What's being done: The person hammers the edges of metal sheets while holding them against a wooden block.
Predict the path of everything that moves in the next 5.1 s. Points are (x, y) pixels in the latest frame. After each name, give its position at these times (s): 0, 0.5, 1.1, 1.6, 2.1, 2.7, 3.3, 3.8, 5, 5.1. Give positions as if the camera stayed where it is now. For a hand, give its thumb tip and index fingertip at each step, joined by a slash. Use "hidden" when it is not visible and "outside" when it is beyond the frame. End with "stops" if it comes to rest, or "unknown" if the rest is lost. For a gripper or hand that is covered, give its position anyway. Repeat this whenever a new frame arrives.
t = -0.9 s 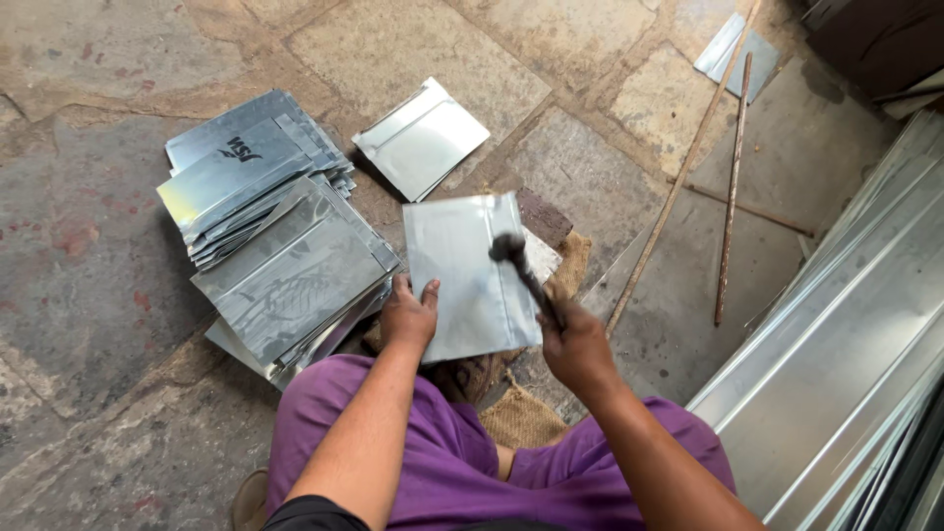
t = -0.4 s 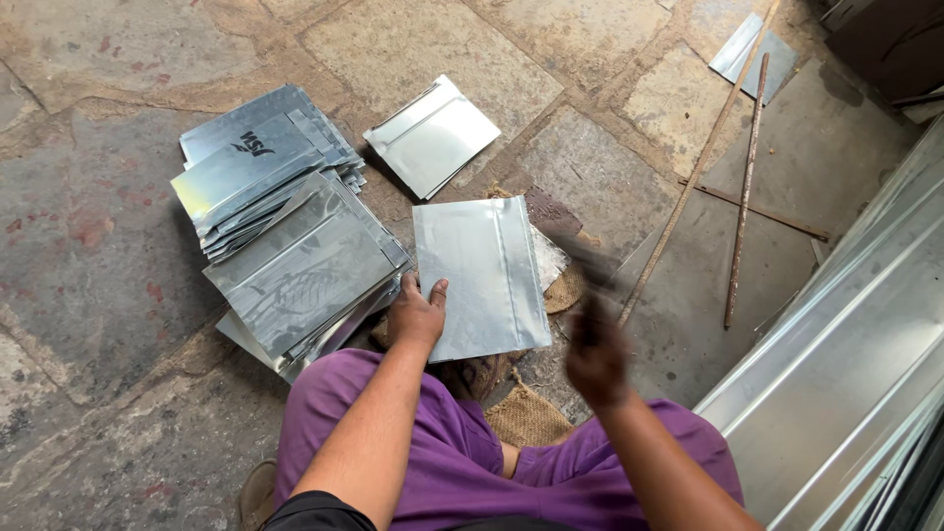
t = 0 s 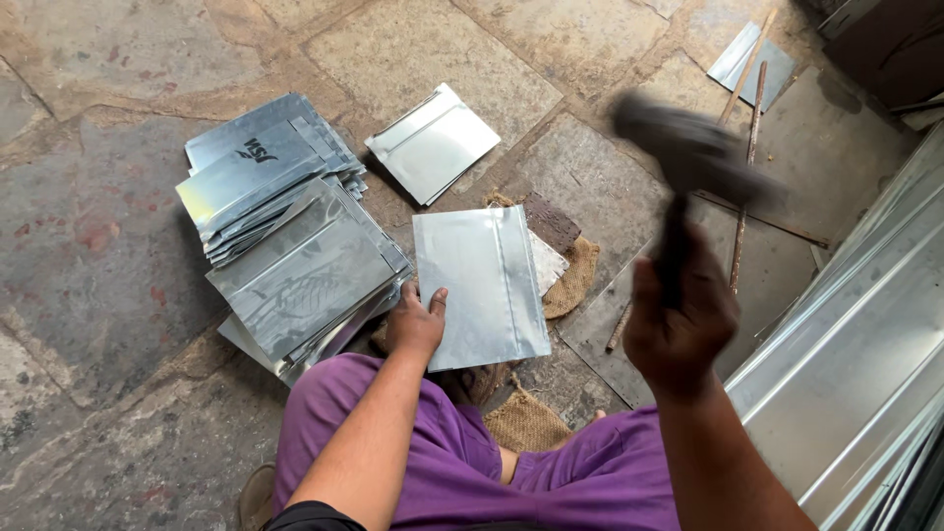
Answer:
dark hammer: (683, 184) (589, 201) (557, 220) (531, 254) (588, 222) (528, 224) (577, 170) (560, 243) (801, 307) (641, 298)
seamed silver metal sheet: (479, 288) (479, 291) (481, 292) (480, 292) (483, 292) (481, 293) (467, 291) (463, 302) (471, 263) (471, 266)
left hand: (444, 290)/(415, 286) (443, 295)/(413, 290) (444, 297)/(414, 293) (444, 297)/(412, 292) (445, 296)/(417, 295) (445, 294)/(417, 292) (436, 295)/(416, 293) (432, 293)/(421, 288) (454, 271)/(414, 284) (455, 273)/(415, 285)
right hand: (635, 272)/(666, 236) (594, 270)/(605, 237) (571, 275)/(585, 243) (557, 284)/(562, 265) (571, 263)/(574, 234) (542, 259)/(547, 243) (585, 222)/(582, 214) (566, 280)/(574, 267) (695, 320)/(708, 300) (617, 323)/(621, 305)

